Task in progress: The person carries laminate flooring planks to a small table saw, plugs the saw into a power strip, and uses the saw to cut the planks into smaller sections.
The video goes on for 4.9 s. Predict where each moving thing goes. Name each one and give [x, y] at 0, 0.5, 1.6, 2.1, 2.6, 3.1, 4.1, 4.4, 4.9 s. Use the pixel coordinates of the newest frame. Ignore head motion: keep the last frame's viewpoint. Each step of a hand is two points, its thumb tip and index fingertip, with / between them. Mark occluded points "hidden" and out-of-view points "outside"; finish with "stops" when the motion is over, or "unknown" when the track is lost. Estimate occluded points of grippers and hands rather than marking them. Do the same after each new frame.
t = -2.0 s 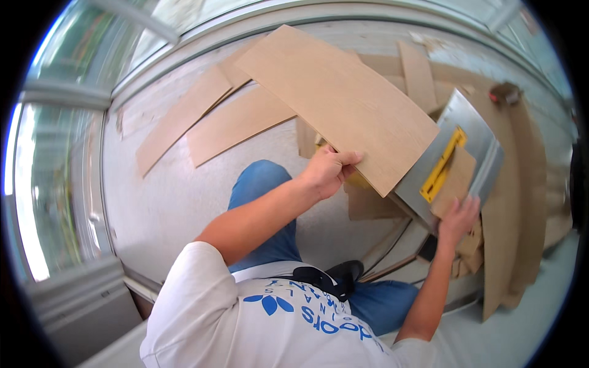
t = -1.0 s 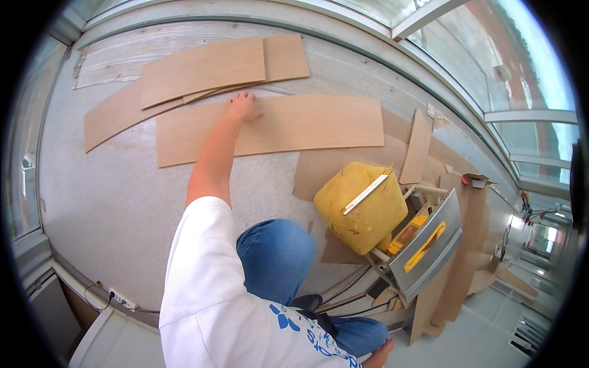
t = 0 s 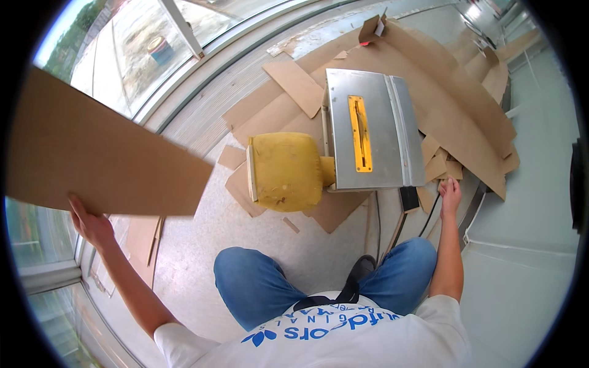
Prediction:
long laminate plank: [97, 156] [211, 51] [286, 78] [286, 83] [284, 85] [284, 86] [289, 95] [287, 100] [284, 108]
left hand: [76, 199]/[75, 190] [152, 89]/[150, 83] [223, 103]/[223, 102] [218, 107]/[216, 107] [218, 110]/[215, 109] [217, 111]/[215, 110] [217, 121]/[215, 118] [218, 126]/[216, 123] [216, 133]/[215, 129]
right hand: [450, 180]/[447, 176] [443, 104]/[438, 97] [367, 89]/[370, 79] [367, 91]/[369, 79] [366, 91]/[369, 80] [366, 92]/[369, 80] [369, 101]/[371, 89] [369, 106]/[372, 93] [372, 113]/[374, 100]

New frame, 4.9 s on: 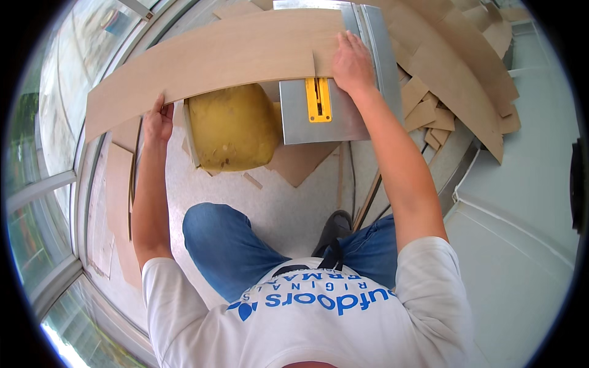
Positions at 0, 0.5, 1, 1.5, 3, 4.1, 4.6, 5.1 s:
long laminate plank: [210, 58] [211, 63] [212, 69] [212, 79] [212, 102] [148, 222] [153, 290] [127, 230]
small laminate offcut: hidden hidden hidden hidden [332, 89] outside hidden hidden
left hand: [160, 96]/[160, 92] [160, 101]/[159, 97] [159, 108]/[159, 101] [159, 121]/[160, 114] [158, 145]/[162, 138] [139, 273]/[136, 267] [170, 317]/[168, 317] [131, 240]/[132, 240]
right hand: [339, 49]/[342, 34] [340, 55]/[345, 39] [341, 63]/[347, 45] [343, 77]/[349, 58] [348, 103]/[353, 83] outside outside outside

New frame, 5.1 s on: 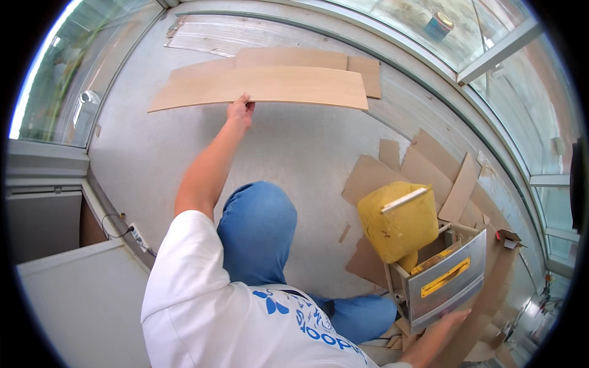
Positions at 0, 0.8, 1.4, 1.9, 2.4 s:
long laminate plank: [258, 86] [280, 81] [264, 88] [220, 140] [108, 86]
stack of laminate planks: [210, 67] [184, 76] [168, 80] [149, 56] [79, 25]
left hand: [246, 93]/[244, 93] [282, 86]/[285, 91] [260, 89]/[259, 90] [193, 137]/[202, 137] [88, 137]/[114, 125]
right hand: [493, 289]/[492, 287] [397, 318]/[394, 317] [379, 300]/[376, 298] [475, 253]/[473, 249] [115, 26]/[160, 49]

